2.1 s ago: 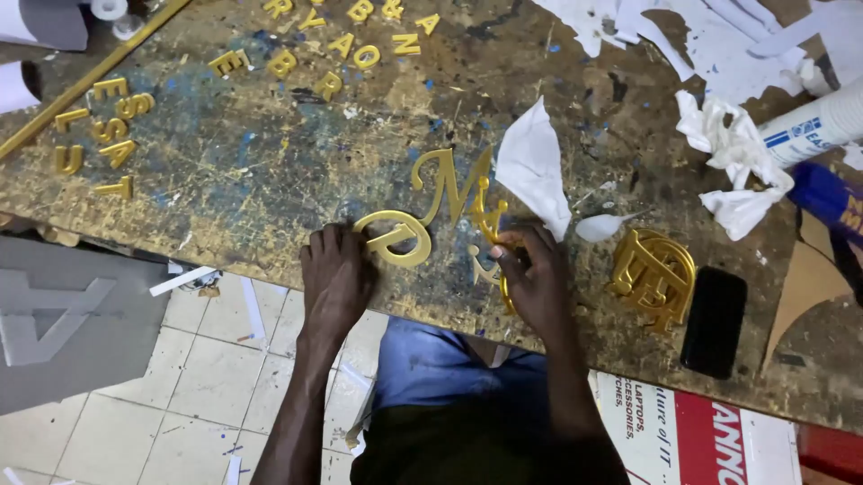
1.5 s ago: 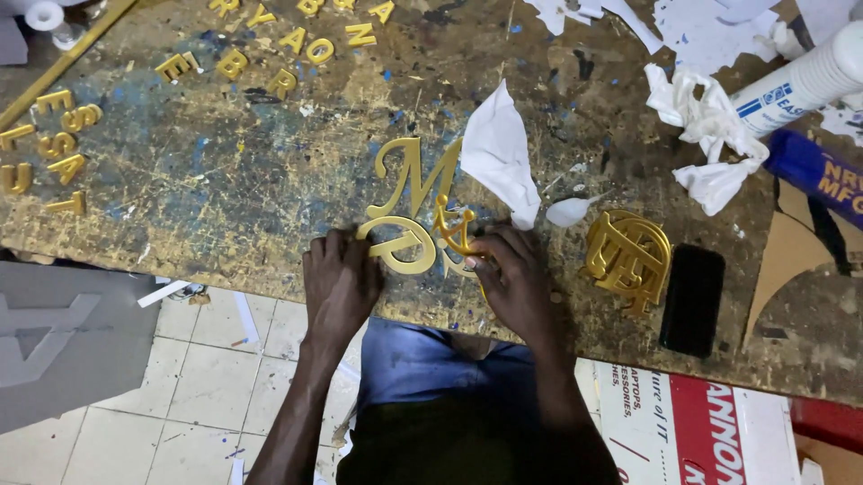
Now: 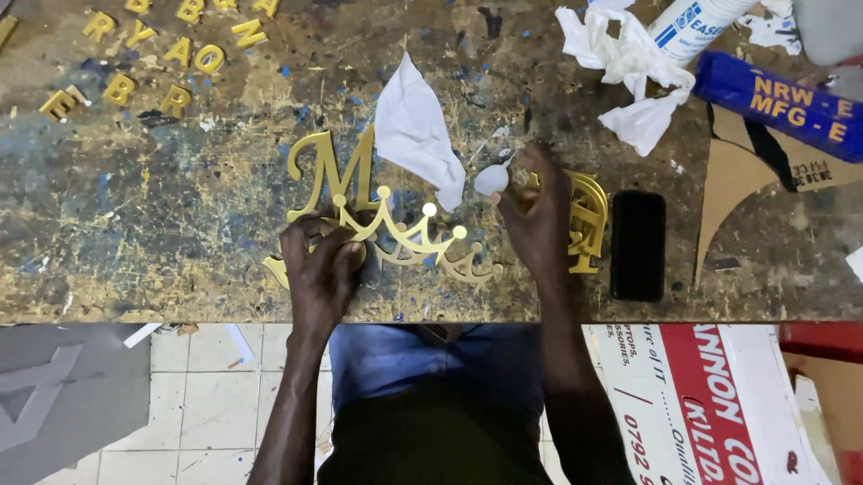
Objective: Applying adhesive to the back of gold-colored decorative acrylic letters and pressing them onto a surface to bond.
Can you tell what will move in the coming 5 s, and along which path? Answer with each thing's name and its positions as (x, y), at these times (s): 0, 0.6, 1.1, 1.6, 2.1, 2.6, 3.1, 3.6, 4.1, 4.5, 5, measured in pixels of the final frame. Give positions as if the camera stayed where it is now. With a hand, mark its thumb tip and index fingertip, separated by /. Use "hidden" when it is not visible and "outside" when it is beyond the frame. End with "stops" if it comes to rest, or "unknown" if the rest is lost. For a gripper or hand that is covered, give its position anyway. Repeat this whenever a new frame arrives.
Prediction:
gold acrylic crown cutout: (384, 222) (334, 198) (328, 198) (328, 197) (333, 197) stops
small white glue bottle: (492, 179) (488, 252) (444, 248) (440, 247) (441, 248) (437, 249) (454, 248) (448, 256) (453, 265) stops
left hand: (353, 242)/(353, 233) (321, 231)/(319, 230) (315, 233)/(310, 230) (317, 232)/(313, 230) (319, 232)/(316, 228) stops
right hand: (493, 193)/(527, 151) (484, 258)/(497, 235) (427, 258)/(439, 242) (423, 251)/(436, 235) (420, 251)/(435, 237) (417, 251)/(433, 236) (435, 256)/(451, 241) (430, 260)/(442, 246) (436, 270)/(448, 254) (434, 280)/(449, 261) (434, 271)/(448, 254)

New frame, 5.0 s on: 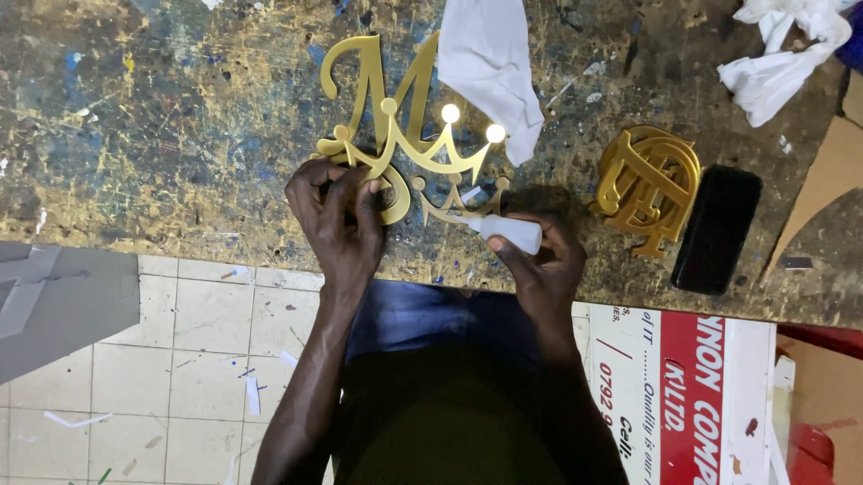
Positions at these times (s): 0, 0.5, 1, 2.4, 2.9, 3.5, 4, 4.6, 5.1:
small white glue bottle: (511, 233) (523, 241) (529, 233) (537, 225) (537, 232) (544, 248) (538, 255) (525, 251) (555, 251)
right hand: (494, 239)/(511, 219) (505, 245)/(524, 226) (511, 237)/(531, 220) (518, 230)/(542, 213) (516, 238)/(539, 221) (529, 254)/(547, 238) (521, 258)/(542, 243) (505, 254)/(527, 237) (541, 257)/(561, 242)

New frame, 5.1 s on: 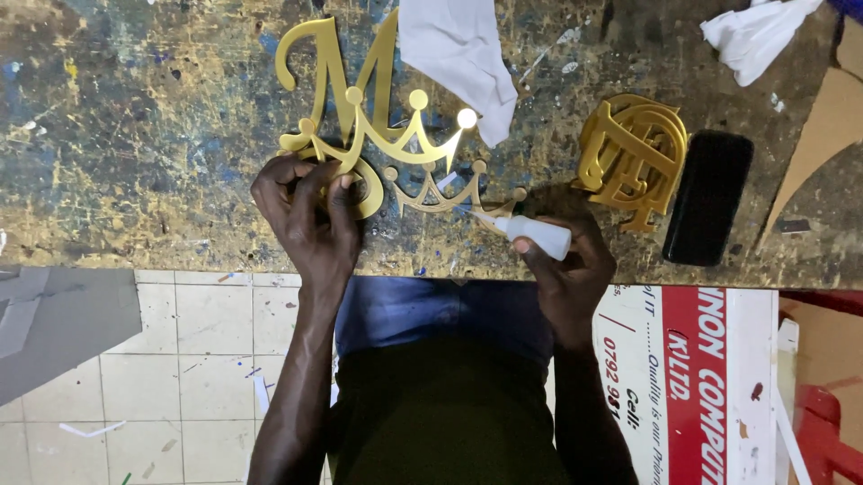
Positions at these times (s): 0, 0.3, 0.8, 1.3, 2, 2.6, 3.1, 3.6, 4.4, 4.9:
gold acrylic crown cutout: (360, 125) (361, 126) (360, 124) (361, 126) (359, 125) (362, 125) (362, 128) (365, 128) (371, 130) (378, 132)
small white glue bottle: (537, 234) (540, 235) (554, 226) (564, 217) (562, 206) (560, 225) (560, 240) (565, 258) (584, 276) (599, 281)
left hand: (343, 174)/(338, 167) (345, 174)/(338, 166) (344, 175)/(338, 168) (346, 173)/(339, 168) (345, 172)/(340, 168) (348, 171)/(340, 168) (349, 175)/(341, 170) (352, 176)/(342, 172) (357, 179)/(346, 175) (362, 182)/(354, 172)
right hand: (522, 242)/(542, 225) (523, 241)/(543, 224) (532, 226)/(558, 211) (542, 219)/(565, 206) (540, 208)/(561, 198) (538, 229)/(564, 214) (544, 245)/(565, 230) (546, 260)/(569, 246) (565, 279)/(587, 269) (583, 280)/(599, 274)

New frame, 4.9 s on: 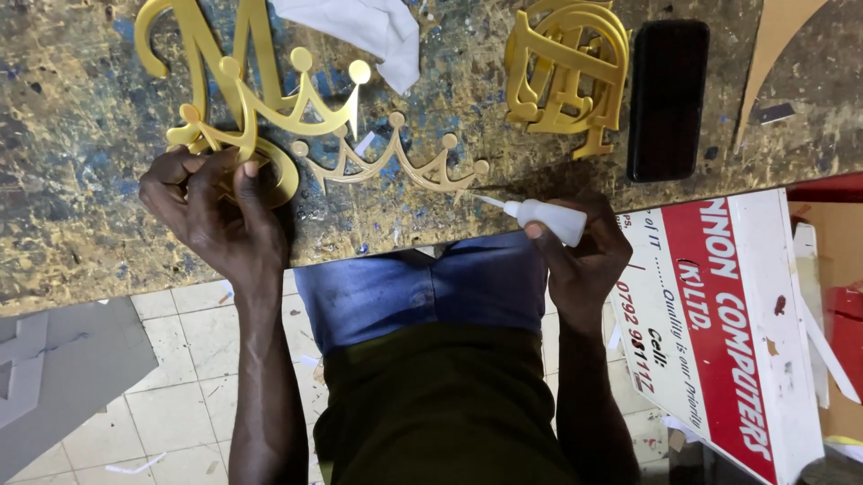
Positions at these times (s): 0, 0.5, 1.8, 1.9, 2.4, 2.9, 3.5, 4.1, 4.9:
small white glue bottle: (552, 220) (557, 221) (577, 209) (577, 207) (579, 211) (546, 180) (548, 188) (537, 205) (534, 196)
right hand: (533, 222)/(551, 212) (538, 224)/(558, 214) (557, 210)/(578, 205) (558, 208)/(577, 202) (557, 211)/(577, 207) (525, 181)/(547, 172) (525, 191)/(547, 178) (520, 208)/(540, 197) (516, 199)/(537, 183)

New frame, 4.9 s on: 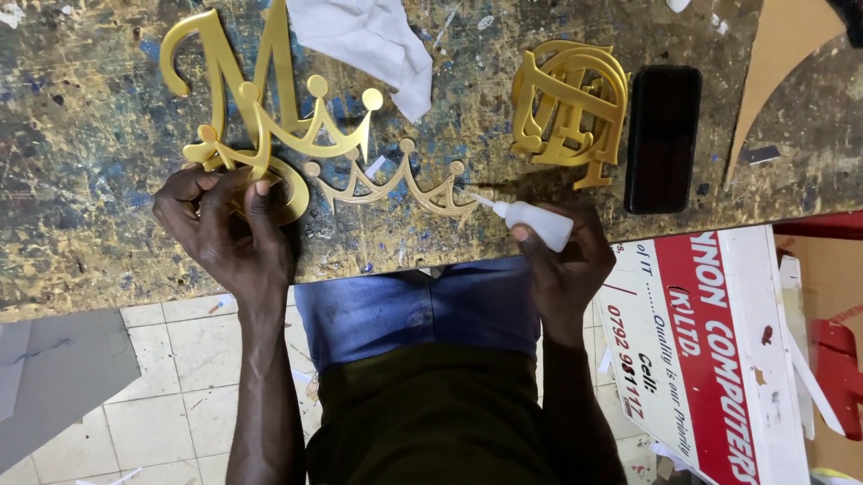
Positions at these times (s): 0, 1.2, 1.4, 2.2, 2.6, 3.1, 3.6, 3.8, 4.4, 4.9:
gold acrylic crown cutout: (262, 121) (220, 136) (218, 137) (224, 136) (224, 136) (308, 157) (380, 181) (404, 186) (410, 179) (413, 170)
small white glue bottle: (538, 224) (458, 220) (417, 215) (422, 227) (475, 201) (473, 50) stops
left hand: (251, 180)/(251, 170) (212, 187)/(206, 188) (210, 189)/(204, 185) (214, 189)/(210, 187) (217, 190)/(209, 188) (268, 205)/(268, 189) (339, 225)/(336, 211) (350, 229)/(348, 212) (312, 211)/(292, 182) (327, 196)/(297, 169)
right hand: (519, 226)/(540, 211) (435, 224)/(457, 204) (399, 223)/(420, 200) (402, 235)/(425, 211) (458, 210)/(477, 185) (459, 64)/(475, 29) (481, 201)/(479, 172) (496, 202)/(495, 180) (506, 209)/(496, 181) (502, 195)/(488, 176)

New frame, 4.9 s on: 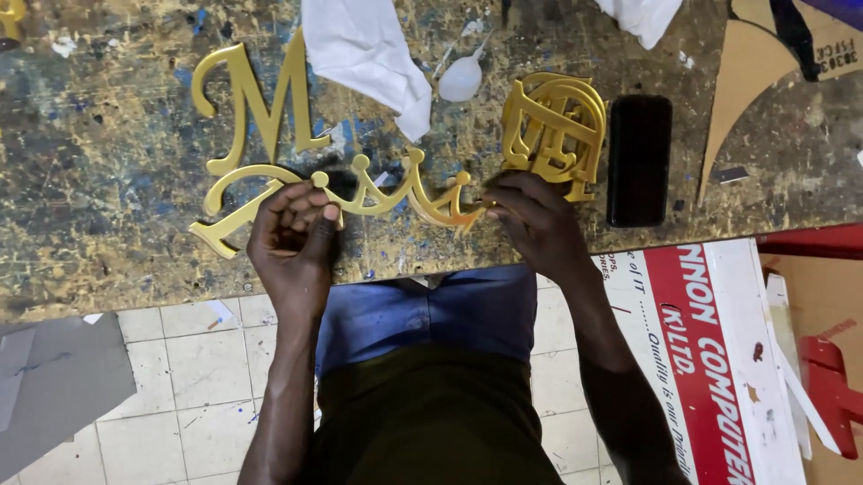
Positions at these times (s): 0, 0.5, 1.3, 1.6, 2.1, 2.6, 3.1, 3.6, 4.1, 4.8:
gold acrylic crown cutout: (410, 183) (407, 187) (405, 188) (405, 187) (407, 185) (407, 183) (406, 181) (410, 182) (414, 191) (431, 212)
left hand: (332, 206)/(306, 182) (328, 209)/(304, 194) (329, 210)/(315, 200) (329, 210)/(318, 201) (332, 209)/(324, 203) (334, 205)/(328, 200) (337, 204)/(328, 198) (419, 215)/(425, 206) (419, 207)/(418, 208) (416, 204)/(419, 206)

